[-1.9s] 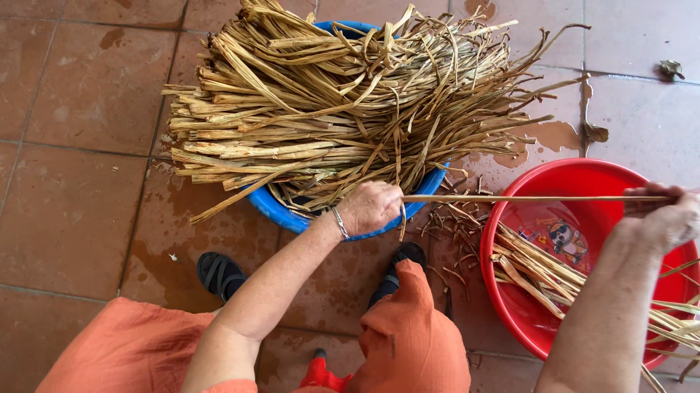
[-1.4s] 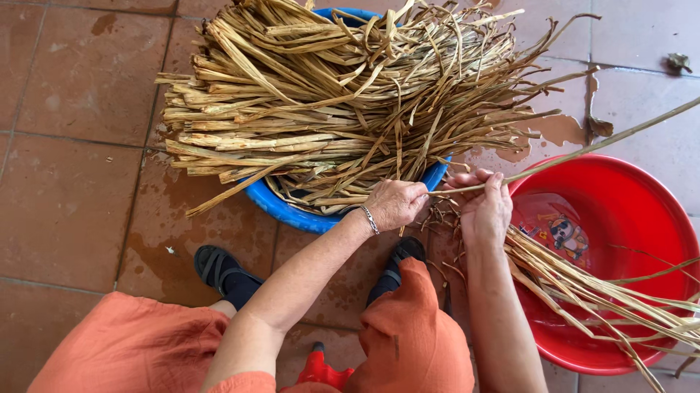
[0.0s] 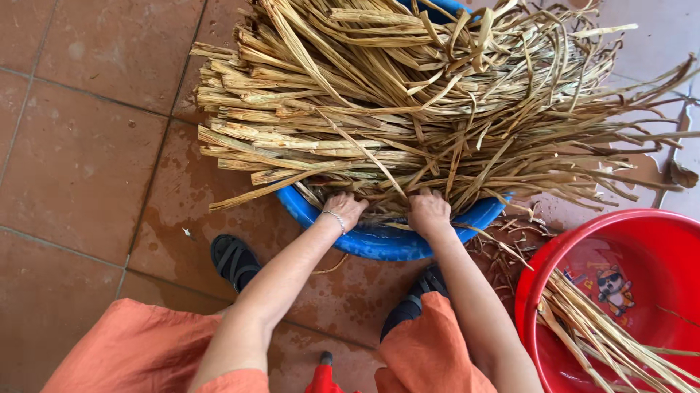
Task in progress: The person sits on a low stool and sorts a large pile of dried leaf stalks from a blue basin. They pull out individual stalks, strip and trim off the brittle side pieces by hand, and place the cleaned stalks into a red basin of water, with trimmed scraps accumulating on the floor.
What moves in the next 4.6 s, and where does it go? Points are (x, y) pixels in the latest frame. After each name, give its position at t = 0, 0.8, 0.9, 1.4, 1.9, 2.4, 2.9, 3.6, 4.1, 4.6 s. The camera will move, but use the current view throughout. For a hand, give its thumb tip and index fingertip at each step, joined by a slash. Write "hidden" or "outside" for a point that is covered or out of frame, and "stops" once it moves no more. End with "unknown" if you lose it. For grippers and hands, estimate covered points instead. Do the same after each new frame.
thin dried leaf stalk: (374, 160) (442, 215) (540, 241) outside hidden hidden hidden hidden hidden hidden
dark-tipped dried leaf stalk: hidden hidden hidden (377, 165) (428, 170) (483, 155) (510, 135) (544, 161) (596, 182) (600, 188)
left hand: (357, 208)/(366, 204) (339, 167)/(338, 163) (340, 165)/(341, 162) (347, 164)/(347, 157) (360, 164)/(364, 157) (419, 178)/(420, 171) (444, 176)/(445, 165) (484, 178)/(478, 196) (468, 200)/(460, 214) (425, 193)/(418, 205)
right hand: (410, 208)/(411, 204) (521, 208)/(505, 208) (588, 244)/(566, 238) outside (650, 366)/(637, 359) (593, 151)/(576, 129) (567, 92)/(538, 96) (643, 99)/(614, 106) outside outside

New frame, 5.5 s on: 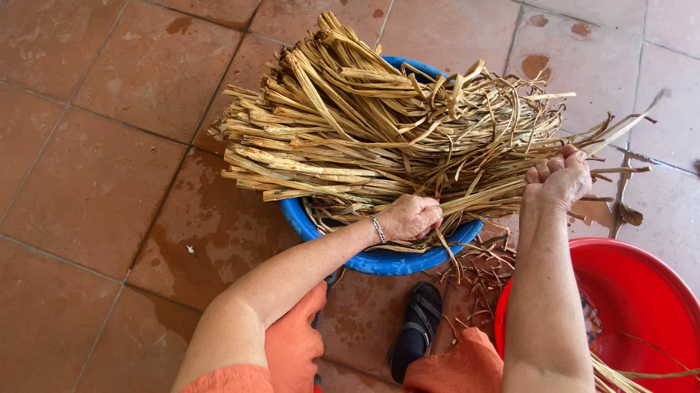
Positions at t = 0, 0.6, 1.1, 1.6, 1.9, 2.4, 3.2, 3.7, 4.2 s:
dark-tipped dried leaf stalk: (520, 184) (525, 170) (399, 221) (368, 163) (559, 215) outside hidden hidden hidden
left hand: (441, 211)/(435, 225) (370, 211)/(359, 214) (348, 243)/(376, 227) (368, 229)/(361, 228) (364, 220)/(365, 196) (374, 208)/(382, 186) (280, 377)/(271, 368) (276, 366)/(267, 360) (396, 220)/(398, 198)
right hand: (581, 150)/(570, 146) (517, 172)/(507, 172) (405, 235)/(405, 230) (400, 228)/(400, 223) (535, 216)/(513, 216) (591, 392)/(580, 387) (412, 261)/(417, 257) (386, 242)/(382, 224) (384, 236)/(400, 234)

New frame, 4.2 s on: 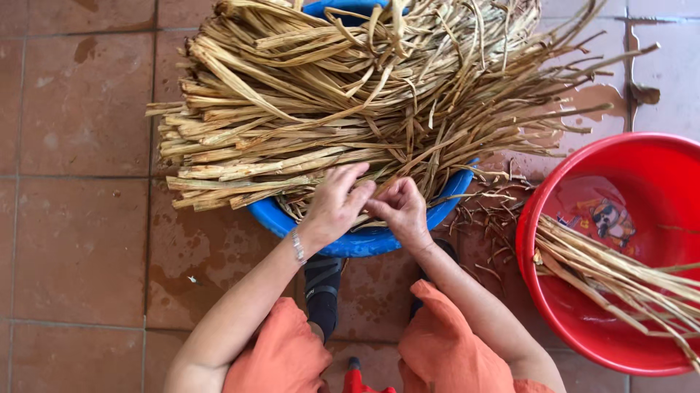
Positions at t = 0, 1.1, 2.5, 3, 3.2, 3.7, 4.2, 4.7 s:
tan dried leaf stalk: (394, 179) (451, 194) (455, 208) (449, 203) (460, 178) (364, 202) (462, 181) (627, 239)
left hand: (372, 184)/(368, 160) (398, 205)/(399, 210) (388, 214)/(387, 219) (345, 213)/(341, 219) (335, 208)/(332, 209) (330, 206)/(331, 201) (334, 194)/(328, 196) (301, 162)/(307, 152)
right hand: (372, 201)/(389, 193) (541, 156)/(519, 163) (559, 185)/(539, 191) (567, 169)/(538, 182) (437, 174)/(434, 171) (392, 214)/(377, 198) (494, 156)/(476, 160) outside

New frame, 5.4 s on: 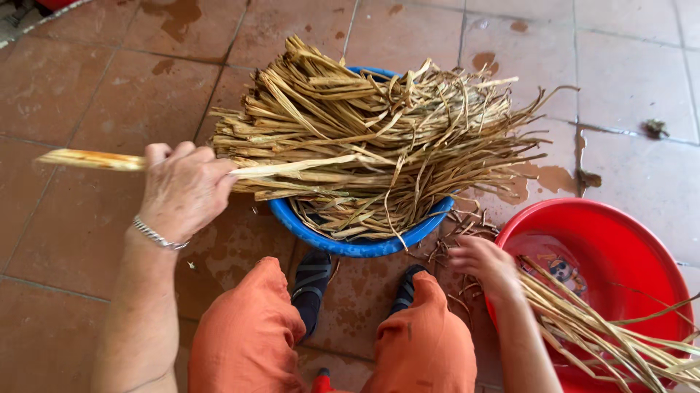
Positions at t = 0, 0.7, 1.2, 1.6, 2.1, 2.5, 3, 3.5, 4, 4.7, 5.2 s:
thick pale dried leaf stalk: (241, 171) (197, 140) (415, 110) (359, 140) (383, 183) (447, 184) (449, 209) (451, 198) (499, 141) (398, 180) (394, 177)
left hand: (232, 176)/(231, 175) (145, 179)/(148, 169) (289, 199)/(303, 179) (338, 100)/(349, 82) (393, 147)/(404, 158) (412, 207)/(414, 223) (393, 234)/(392, 250) (386, 219)/(386, 228) (409, 192)/(406, 198) (348, 174)/(355, 159) (369, 189)/(369, 194)
right hand: (473, 242)/(462, 239) (349, 86)/(350, 85) (433, 83)/(431, 75) (359, 153)/(361, 149) (397, 119)/(382, 130) (520, 115)/(505, 117) (601, 143)/(593, 141) (629, 153)/(610, 152) (474, 144)/(458, 152) (416, 187)/(413, 179) (417, 171)/(419, 173)

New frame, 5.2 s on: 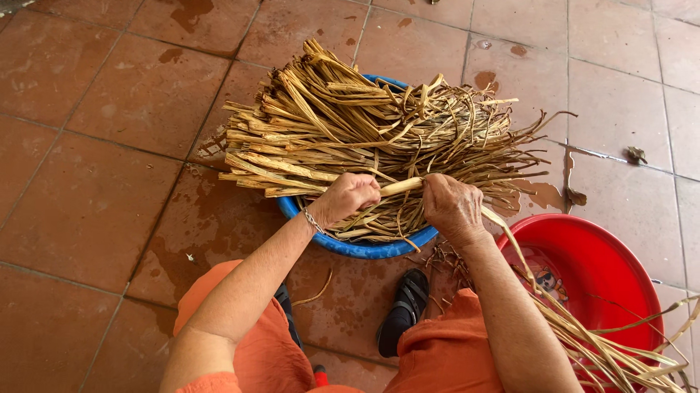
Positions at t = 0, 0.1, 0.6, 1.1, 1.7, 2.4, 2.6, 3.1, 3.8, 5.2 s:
thick pale dried leaf stalk: (405, 186) (403, 178) (405, 188) (409, 198) (410, 200) (432, 165) (434, 171) (422, 178) (444, 183) (409, 182)
left hand: (380, 195)/(378, 200) (379, 189)/(378, 188) (384, 197)/(382, 198) (405, 216)/(412, 184) (407, 204)/(412, 188) (389, 189)/(396, 187) (402, 188)/(414, 188) (411, 192)/(414, 211) (404, 221)/(405, 238) (339, 232)/(362, 216)
right hand: (427, 182)/(429, 184) (424, 183)/(424, 178) (421, 188)/(424, 191) (416, 192)/(418, 189) (415, 194)/(417, 191) (448, 167)/(456, 168) (432, 164)/(418, 168) (437, 155)/(422, 161) (473, 145)/(460, 147) (394, 224)/(393, 220)

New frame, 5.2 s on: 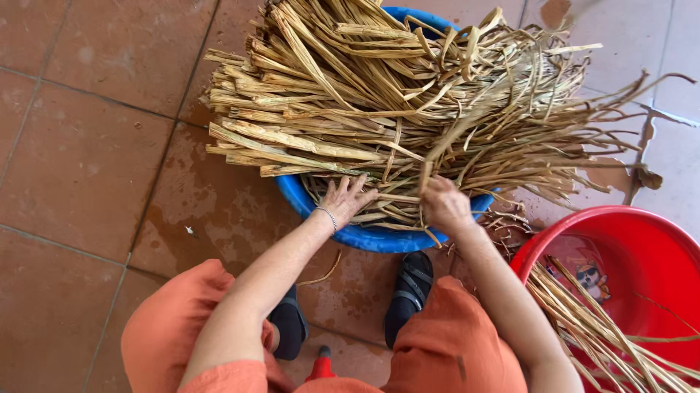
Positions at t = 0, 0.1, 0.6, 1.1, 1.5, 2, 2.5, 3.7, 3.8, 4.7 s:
thick pale dried leaf stalk: (440, 148) (410, 132) (347, 182) (566, 266) (627, 353) hidden hidden hidden hidden hidden
slender greenish dried leaf stalk: hidden hidden hidden hidden (397, 186) (397, 176) (438, 176) (578, 260) (582, 260) (492, 234)
left hand: (352, 204)/(380, 187) (351, 210)/(379, 189) (361, 200)/(368, 190) (359, 191)/(359, 183) (383, 189)/(382, 190) (363, 180)/(363, 180) (383, 195)/(385, 193) (460, 237)/(453, 236) (452, 230)/(440, 231) (442, 234)/(438, 235)
right hand: (417, 198)/(416, 193) (403, 207)/(398, 191) (404, 196)/(400, 192) (663, 290)/(630, 280) outside (545, 276)/(534, 272) (486, 176)/(472, 155) outside outside (558, 219)/(543, 216)

